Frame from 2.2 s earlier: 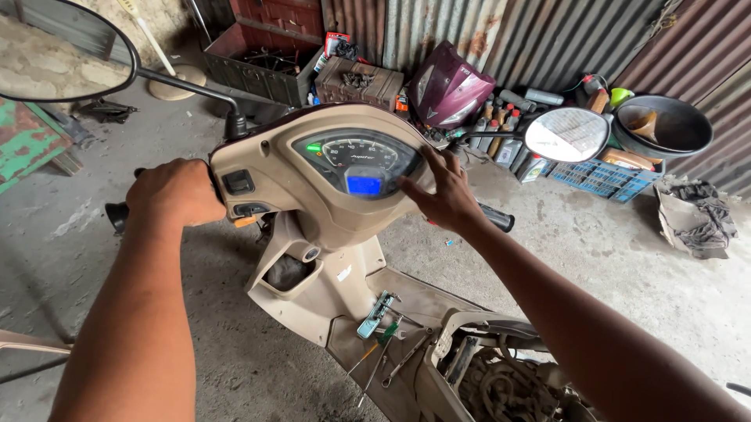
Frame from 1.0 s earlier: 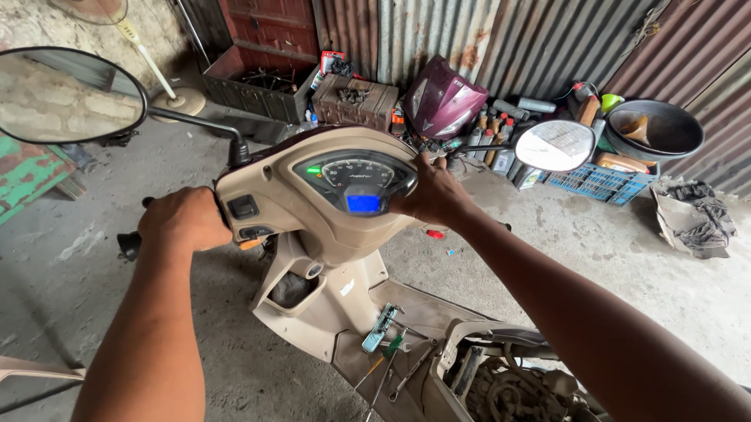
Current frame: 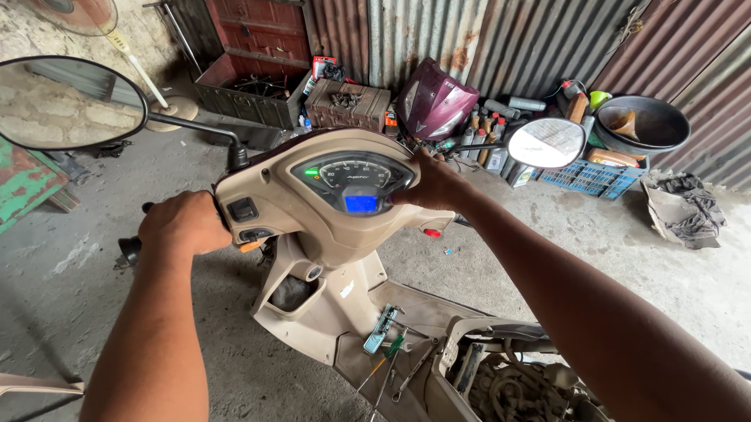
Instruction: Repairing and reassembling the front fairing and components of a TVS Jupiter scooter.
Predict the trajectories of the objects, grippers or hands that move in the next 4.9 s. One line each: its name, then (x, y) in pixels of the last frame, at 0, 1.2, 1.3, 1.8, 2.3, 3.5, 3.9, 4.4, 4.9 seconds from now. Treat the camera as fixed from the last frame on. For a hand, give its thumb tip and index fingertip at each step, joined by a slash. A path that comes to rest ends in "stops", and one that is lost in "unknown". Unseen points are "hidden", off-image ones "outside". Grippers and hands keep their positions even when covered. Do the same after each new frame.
right hand: (387, 206)/(412, 152) (389, 206)/(413, 155) (389, 206)/(412, 155) (389, 207)/(414, 157) (389, 207)/(414, 159) (398, 208)/(420, 164) (395, 207)/(407, 165) (397, 209)/(410, 201) (404, 211)/(403, 206)

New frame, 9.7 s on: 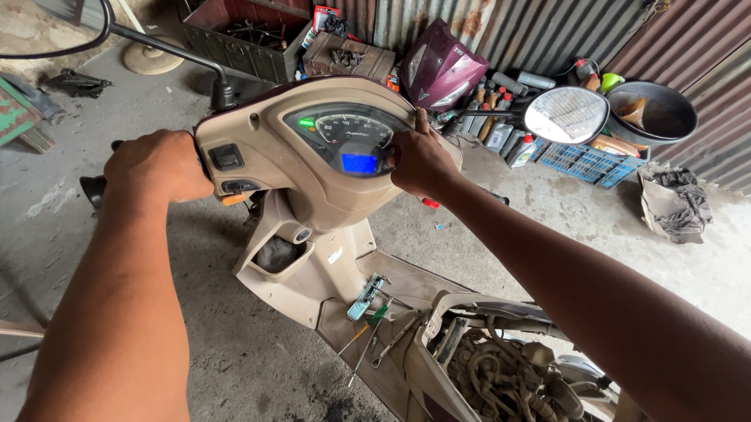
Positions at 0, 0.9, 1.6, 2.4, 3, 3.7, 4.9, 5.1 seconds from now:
right hand: (396, 163)/(396, 156) (397, 160)/(396, 156) (397, 160)/(395, 155) (399, 160)/(397, 153) (398, 161)/(392, 150) (400, 159)/(395, 151) (395, 159)/(413, 159) (393, 159)/(412, 159)

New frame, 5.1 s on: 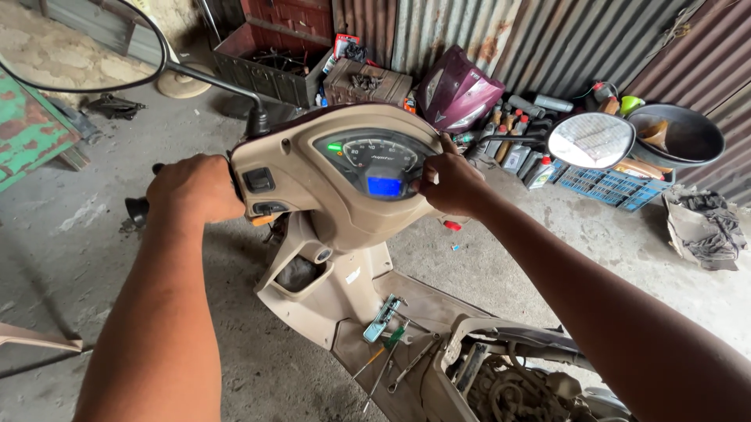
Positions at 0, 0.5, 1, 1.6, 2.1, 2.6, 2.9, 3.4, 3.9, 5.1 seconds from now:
left hand: (232, 202)/(221, 191) (234, 202)/(223, 187) (234, 206)/(223, 189) (236, 206)/(224, 191) (231, 206)/(224, 195) (234, 205)/(228, 188) (233, 204)/(228, 188) (234, 204)/(219, 185) (232, 209)/(204, 160) (224, 202)/(207, 191)
right hand: (413, 188)/(432, 188) (416, 185)/(423, 186) (416, 185)/(421, 182) (402, 231)/(400, 240) (396, 219)/(391, 220) (393, 228)/(389, 234) (397, 237)/(393, 244) (488, 214)/(489, 207) (471, 219)/(470, 199) (467, 223)/(469, 201)

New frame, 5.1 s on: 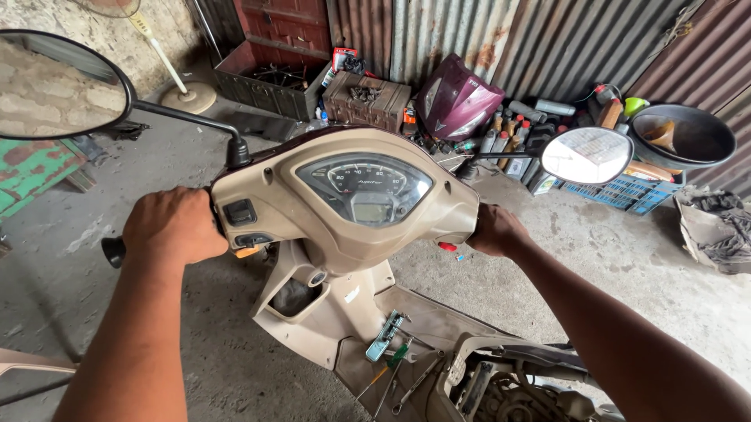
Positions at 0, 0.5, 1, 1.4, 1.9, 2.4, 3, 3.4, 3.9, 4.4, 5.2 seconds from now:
left hand: (214, 237)/(197, 226) (215, 234)/(196, 220) (212, 242)/(191, 231) (216, 242)/(193, 232) (215, 244)/(195, 234) (218, 244)/(197, 230) (222, 245)/(194, 232) (220, 243)/(198, 229) (220, 251)/(189, 211) (212, 247)/(194, 229) (213, 249)/(191, 234)
right hand: (467, 239)/(468, 216) (464, 247)/(467, 237) (470, 240)/(479, 238) (457, 243)/(476, 234) stops

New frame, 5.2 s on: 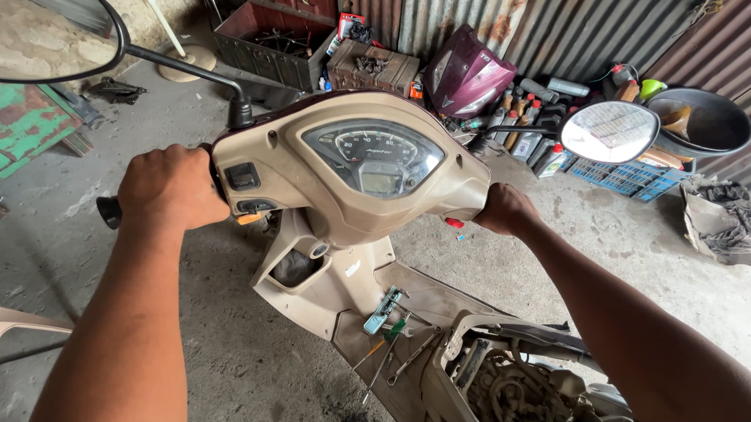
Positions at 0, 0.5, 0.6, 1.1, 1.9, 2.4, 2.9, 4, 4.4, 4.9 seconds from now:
left hand: (214, 207)/(192, 190) (214, 209)/(192, 189) (214, 209)/(193, 186) (217, 212)/(193, 189) (215, 213)/(193, 190) (217, 212)/(195, 194) (215, 214)/(191, 192) (217, 212)/(192, 193) (220, 206)/(194, 189) (222, 218)/(184, 166)
right hand: (463, 218)/(485, 207) (461, 218)/(483, 207) (461, 219)/(482, 207) (463, 219)/(483, 208) (465, 219)/(486, 207) (466, 220)/(486, 207) (466, 221)/(486, 207) (463, 221)/(486, 207) (483, 212)/(492, 204) (397, 202)/(431, 135)

